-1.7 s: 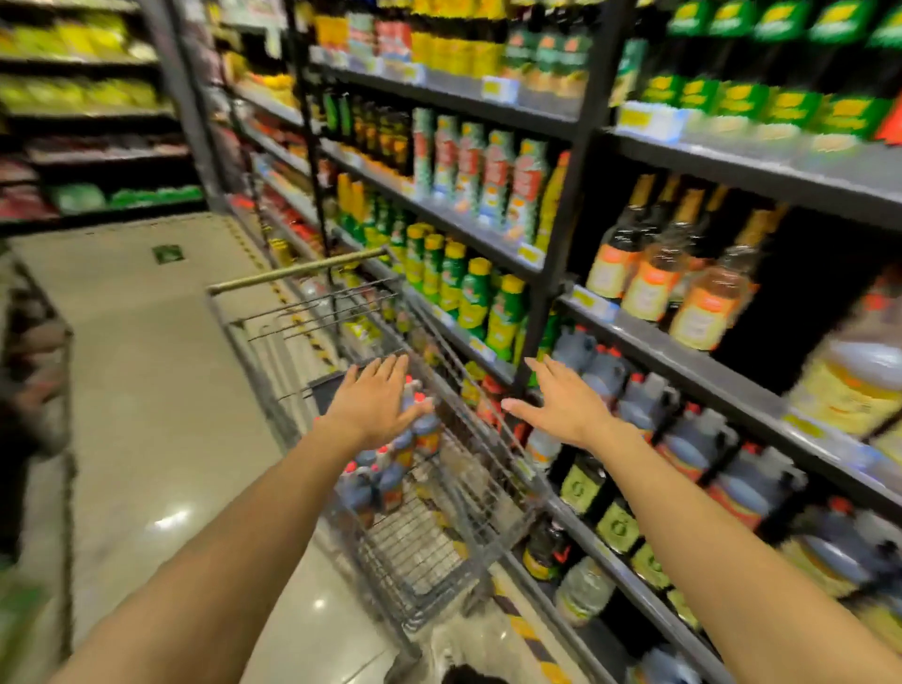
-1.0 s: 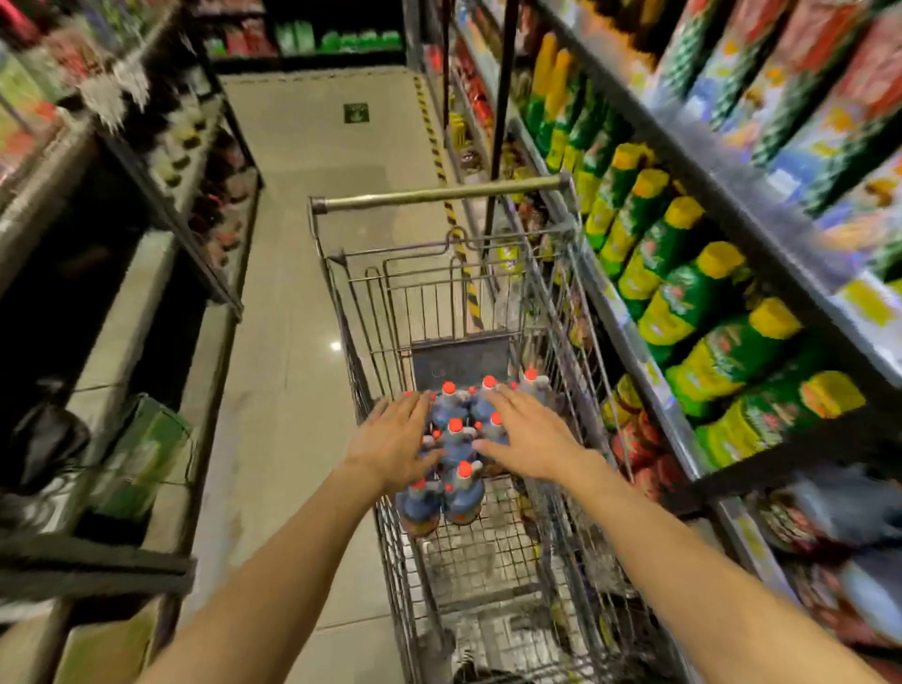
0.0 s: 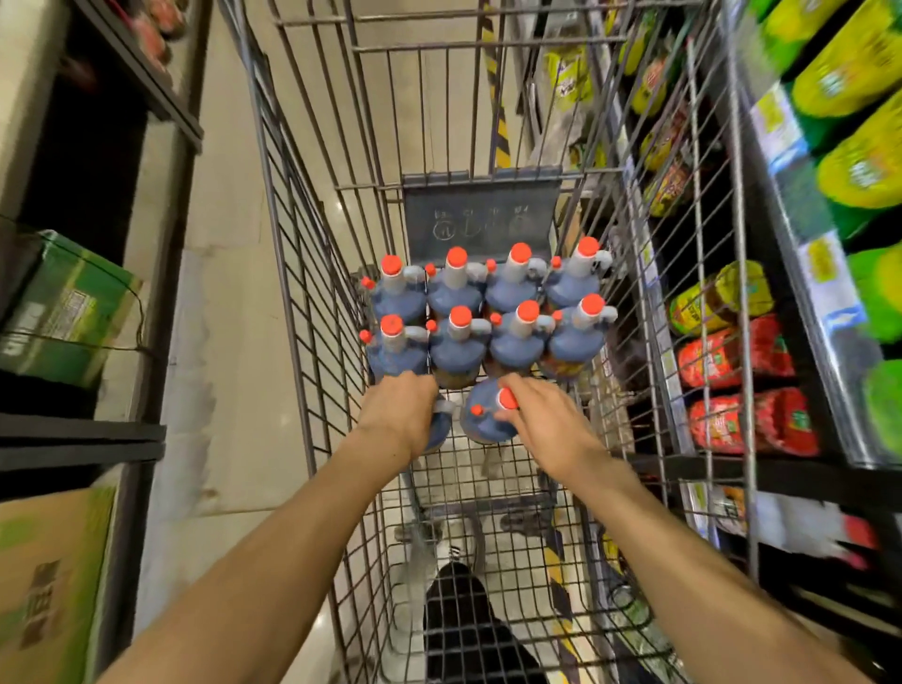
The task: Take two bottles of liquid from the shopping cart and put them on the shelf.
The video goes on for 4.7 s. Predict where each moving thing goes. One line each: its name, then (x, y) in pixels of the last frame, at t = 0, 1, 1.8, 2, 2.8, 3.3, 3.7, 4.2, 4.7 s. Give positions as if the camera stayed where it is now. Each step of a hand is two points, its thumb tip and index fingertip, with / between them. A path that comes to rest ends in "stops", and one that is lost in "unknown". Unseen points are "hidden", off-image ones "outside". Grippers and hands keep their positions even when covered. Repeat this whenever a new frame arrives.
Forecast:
dark vinegar jug with red cap: (428, 422) (480, 424) (489, 453) (491, 494) hidden hidden hidden hidden hidden
dark vinegar jug with red cap: (490, 412) (546, 428) (561, 458) (579, 497) hidden hidden hidden hidden hidden
left hand: (433, 410)/(421, 398) (506, 458)/(485, 405) (522, 435)/(505, 425) (526, 457)/(513, 456) unknown
right hand: (504, 415)/(506, 395) (534, 443)/(552, 398) (552, 431)/(560, 413) (581, 465)/(577, 451) unknown

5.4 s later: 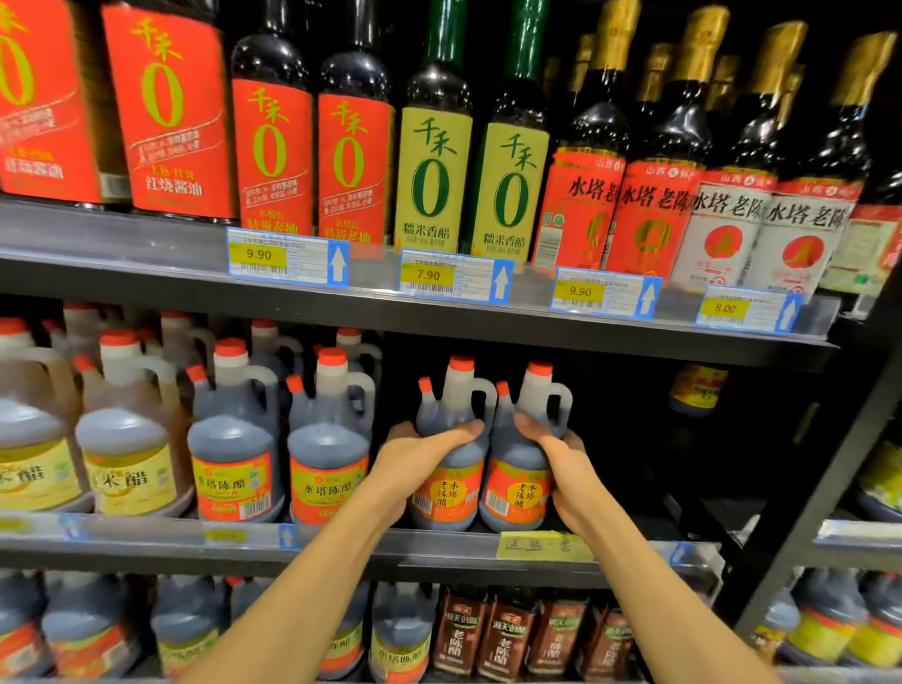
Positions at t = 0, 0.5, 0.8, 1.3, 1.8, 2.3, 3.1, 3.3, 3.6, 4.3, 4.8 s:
dark vinegar jug with red cap: (448, 461) (453, 452) (452, 447) (437, 422) (429, 399) (424, 392) (418, 389) stops
dark vinegar jug with red cap: (520, 464) (519, 455) (515, 450) (497, 427) (485, 407) (477, 399) (476, 398) (476, 397) (474, 397) (473, 396) (471, 404)
left hand: (480, 423)/(455, 427) (491, 453)/(426, 444) (485, 452)/(427, 445) (467, 427)/(415, 415) (456, 403)/(412, 395) (448, 391)/(407, 381) (444, 422)/(399, 400) (442, 420)/(398, 401) (440, 418)/(397, 402) (441, 418)/(399, 403) (436, 432)/(401, 417)
right hand: (516, 422)/(517, 413) (525, 439)/(541, 431) (516, 437)/(547, 427) (497, 409)/(529, 411) (481, 380)/(499, 386) (476, 371)/(508, 385) (459, 410)/(491, 396) (456, 428)/(490, 403) (457, 426)/(488, 402) (455, 426)/(490, 400) (461, 444)/(491, 415)

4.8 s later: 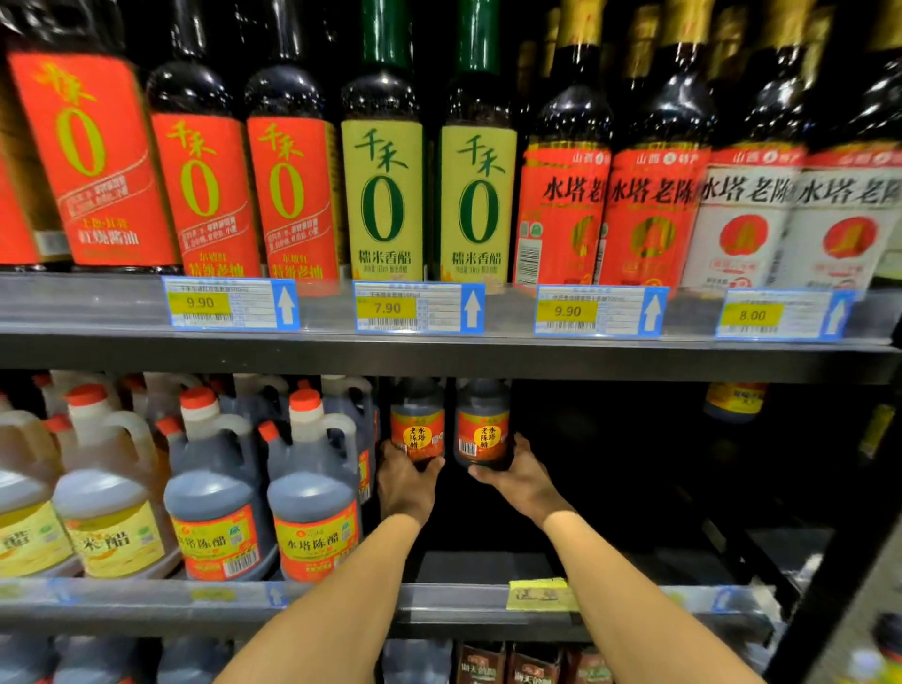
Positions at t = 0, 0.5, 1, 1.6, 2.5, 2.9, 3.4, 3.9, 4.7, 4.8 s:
left hand: (441, 462)/(404, 447) (453, 502)/(419, 475) (309, 646)/(288, 539) unknown
right hand: (467, 474)/(502, 438) (495, 510)/(532, 458) (429, 611)/(483, 515) outside outside outside outside outside outside outside

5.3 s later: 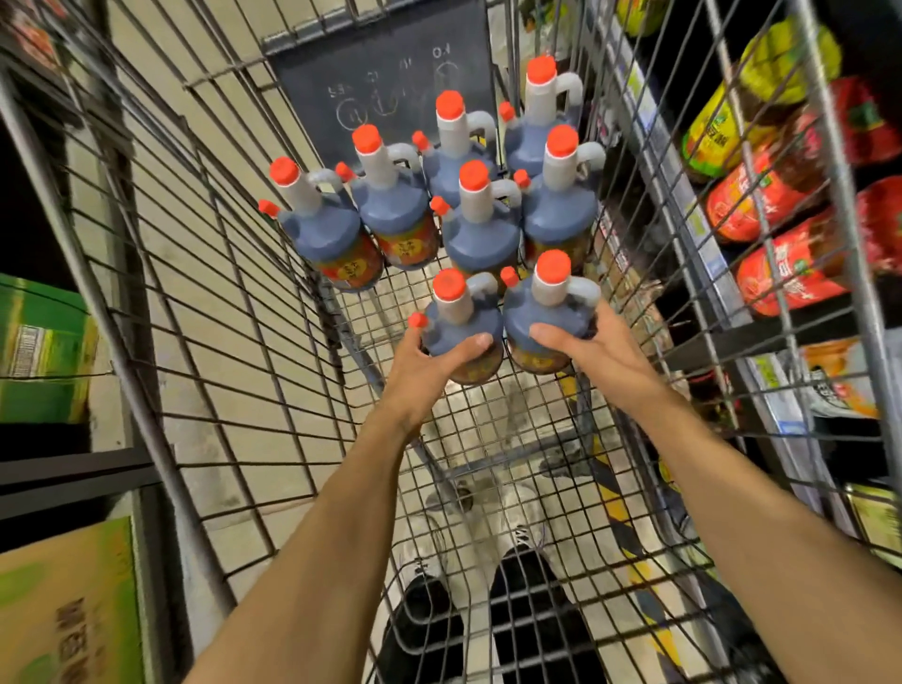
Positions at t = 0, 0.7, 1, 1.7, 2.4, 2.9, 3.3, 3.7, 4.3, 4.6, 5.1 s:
dark vinegar jug with red cap: (464, 331) (479, 405) outside hidden hidden hidden hidden hidden hidden hidden hidden
dark vinegar jug with red cap: (544, 319) (618, 380) (735, 657) hidden hidden hidden hidden hidden hidden hidden hidden
left hand: (485, 340)/(460, 314) (490, 343)/(503, 337) (468, 490)/(519, 427) unknown
right hand: (527, 329)/(544, 289) (605, 325)/(590, 297) (811, 525)/(724, 464) unknown

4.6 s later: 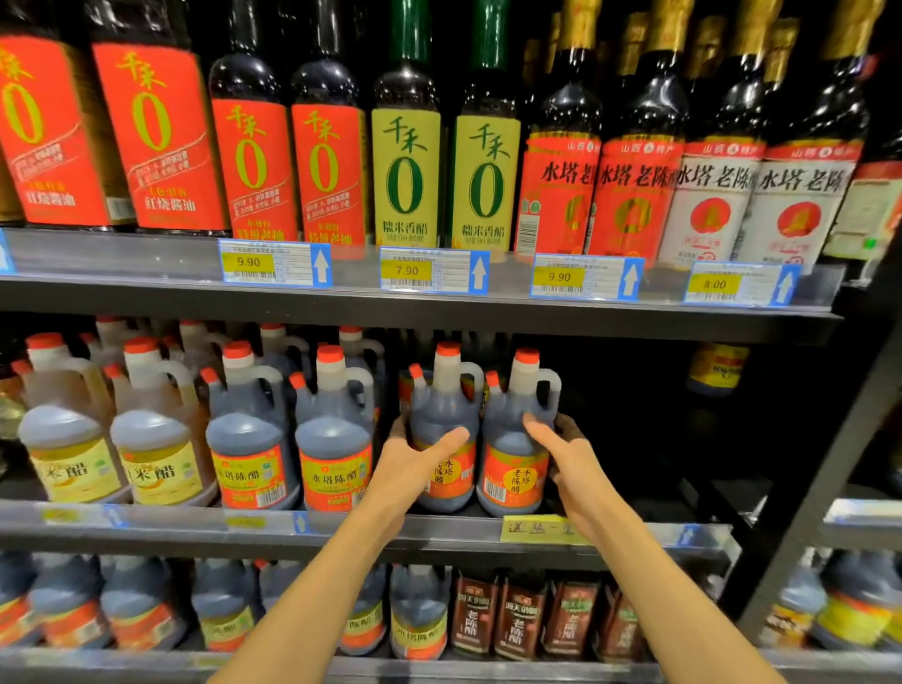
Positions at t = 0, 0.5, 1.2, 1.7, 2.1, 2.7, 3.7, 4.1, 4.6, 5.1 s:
dark vinegar jug with red cap: (443, 441) (441, 431) (428, 407) stops
dark vinegar jug with red cap: (514, 446) (513, 441) (494, 416) (490, 410) stops
left hand: (470, 425)/(418, 413) (460, 411)/(405, 415) (444, 390)/(407, 395) (438, 386)/(397, 393) (437, 387)/(393, 393) (442, 395)/(410, 399) (436, 402)/(405, 407) (438, 403)/(406, 404) (447, 444)/(418, 441) (430, 516)/(400, 451)
right hand: (518, 422)/(527, 410) (502, 428)/(527, 419) (479, 393)/(512, 398) (476, 387)/(504, 393) (473, 391)/(504, 396) (478, 404)/(504, 403) (484, 402)/(507, 401) (483, 398)/(506, 399) (497, 432)/(523, 416) (464, 486)/(510, 442)

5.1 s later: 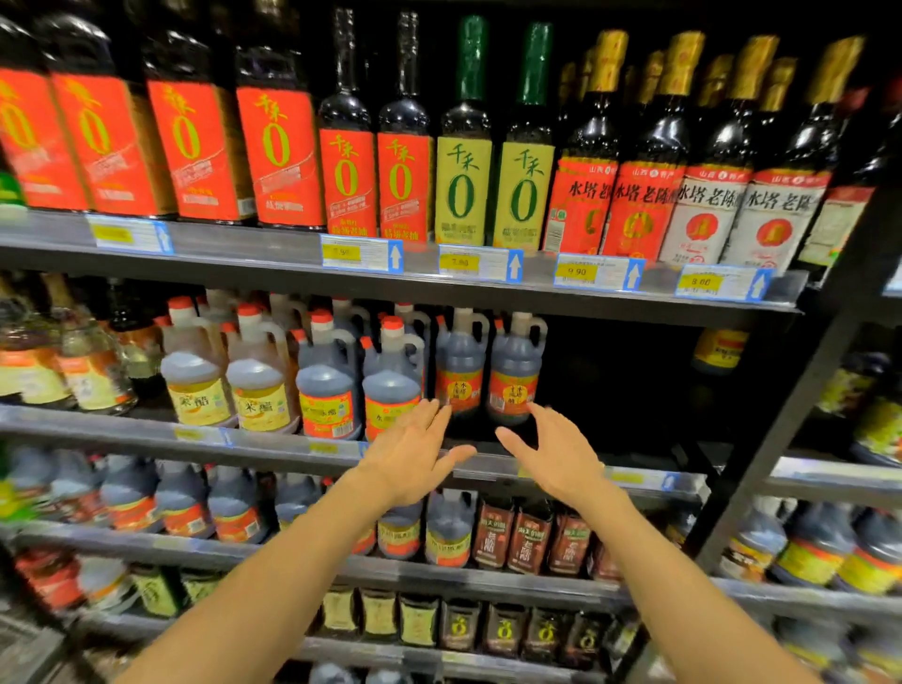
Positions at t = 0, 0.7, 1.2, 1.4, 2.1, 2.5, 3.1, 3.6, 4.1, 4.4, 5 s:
left hand: (469, 446)/(445, 401) outside outside outside outside outside outside outside outside outside outside
right hand: (495, 427)/(531, 399) (55, 538)/(170, 462) outside outside outside outside outside outside outside outside outside

